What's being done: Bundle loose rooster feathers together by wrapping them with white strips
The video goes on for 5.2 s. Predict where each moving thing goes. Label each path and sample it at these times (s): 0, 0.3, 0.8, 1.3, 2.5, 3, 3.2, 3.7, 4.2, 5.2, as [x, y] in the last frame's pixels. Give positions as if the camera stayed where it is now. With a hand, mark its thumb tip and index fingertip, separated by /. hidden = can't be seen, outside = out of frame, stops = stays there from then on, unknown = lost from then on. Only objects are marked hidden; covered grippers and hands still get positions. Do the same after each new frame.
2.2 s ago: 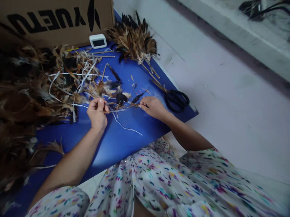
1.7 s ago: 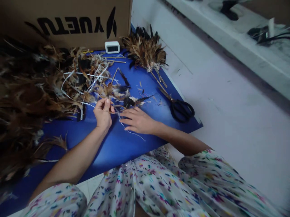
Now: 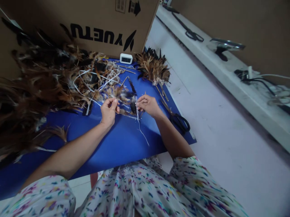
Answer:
small bunch of brown feathers: [116, 93] [117, 93] [122, 95] [125, 96] [125, 97] [125, 98] [125, 98] [126, 96] [122, 93] [124, 94]
left hand: [119, 98]/[116, 101] [120, 99]/[118, 101] [123, 101]/[121, 103] [125, 102]/[124, 105] [126, 103]/[125, 106] [127, 103]/[126, 107] [128, 104]/[126, 107] [126, 102]/[124, 106] [124, 100]/[121, 104] [127, 102]/[123, 104]
right hand: [136, 104]/[138, 102] [140, 102]/[144, 99] [135, 101]/[134, 102] [129, 102]/[129, 104] [127, 104]/[128, 106] [127, 104]/[128, 106] [126, 105]/[127, 107] [137, 95]/[135, 96] [123, 117]/[123, 115] [134, 114]/[135, 117]

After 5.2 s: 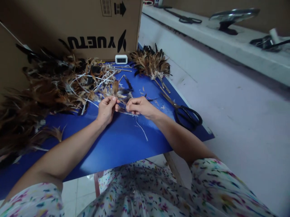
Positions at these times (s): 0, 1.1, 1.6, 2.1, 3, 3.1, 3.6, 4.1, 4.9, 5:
small bunch of brown feathers: [115, 89] [122, 94] [127, 95] [125, 96] [124, 94] [119, 91] [106, 88] [105, 88] [118, 92] [119, 93]
left hand: [118, 97]/[116, 100] [124, 102]/[121, 106] [127, 105]/[123, 107] [126, 104]/[123, 107] [126, 103]/[122, 106] [122, 100]/[119, 104] [111, 94]/[109, 100] [110, 93]/[108, 100] [120, 99]/[117, 103] [121, 99]/[117, 103]
right hand: [126, 108]/[129, 111] [126, 110]/[127, 106] [124, 106]/[123, 107] [125, 102]/[125, 104] [127, 101]/[126, 102] [128, 101]/[127, 103] [123, 110]/[124, 108] [124, 105]/[124, 107] [127, 105]/[129, 107] [127, 105]/[129, 107]

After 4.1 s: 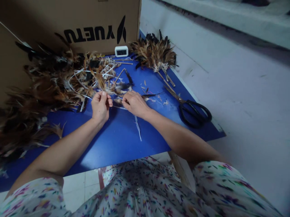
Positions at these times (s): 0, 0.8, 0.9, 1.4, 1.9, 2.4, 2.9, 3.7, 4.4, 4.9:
small bunch of brown feathers: [101, 83] [115, 87] [116, 88] [120, 90] [123, 90] [124, 90] [123, 90] [126, 94] [127, 96] [115, 85]
left hand: [107, 89]/[106, 96] [118, 95]/[115, 99] [118, 95]/[115, 99] [120, 98]/[117, 101] [123, 100]/[121, 102] [125, 101]/[123, 105] [122, 100]/[121, 103] [124, 102]/[124, 107] [123, 104]/[123, 108] [115, 96]/[115, 99]
right hand: [124, 101]/[123, 103] [125, 100]/[127, 102] [125, 101]/[127, 103] [117, 105]/[121, 105] [125, 97]/[125, 99] [126, 97]/[125, 101] [121, 100]/[123, 98] [120, 99]/[125, 104] [120, 101]/[123, 104] [125, 95]/[125, 94]

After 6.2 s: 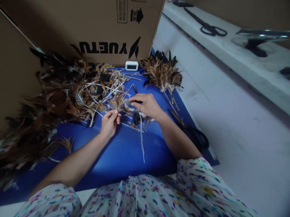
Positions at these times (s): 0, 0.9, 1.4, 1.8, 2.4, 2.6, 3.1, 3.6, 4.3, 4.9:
small bunch of brown feathers: [119, 104] [122, 105] [123, 105] [126, 105] [125, 105] [122, 105] stops
right hand: [132, 104]/[127, 103] [126, 109]/[125, 112] [129, 107]/[126, 109] [140, 97]/[135, 99] [135, 104]/[133, 104] [137, 104]/[135, 104] [131, 110]/[127, 105] [129, 103]/[129, 104] [126, 107]/[128, 107] [125, 110]/[126, 108]

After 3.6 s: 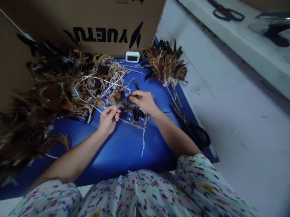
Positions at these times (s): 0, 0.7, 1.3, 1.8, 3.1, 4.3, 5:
small bunch of brown feathers: [118, 99] [119, 100] [119, 100] [120, 100] [126, 103] [121, 100] [123, 101]
right hand: [129, 98]/[129, 99] [125, 102]/[128, 102] [124, 106]/[126, 103] [125, 111]/[121, 107] [127, 109]/[126, 108] [134, 100]/[131, 98] [133, 99]/[129, 99]

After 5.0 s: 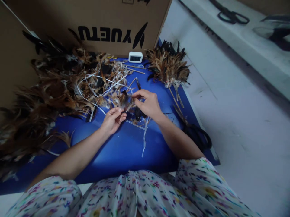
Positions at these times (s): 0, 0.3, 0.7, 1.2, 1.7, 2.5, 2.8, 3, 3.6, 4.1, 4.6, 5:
right hand: [135, 99]/[132, 98] [134, 100]/[131, 100] [134, 100]/[130, 100] [138, 93]/[138, 93] [126, 109]/[125, 101] [133, 99]/[134, 93] [126, 108]/[126, 103] [123, 109]/[126, 106] [128, 104]/[130, 103] [126, 105]/[128, 105] stops

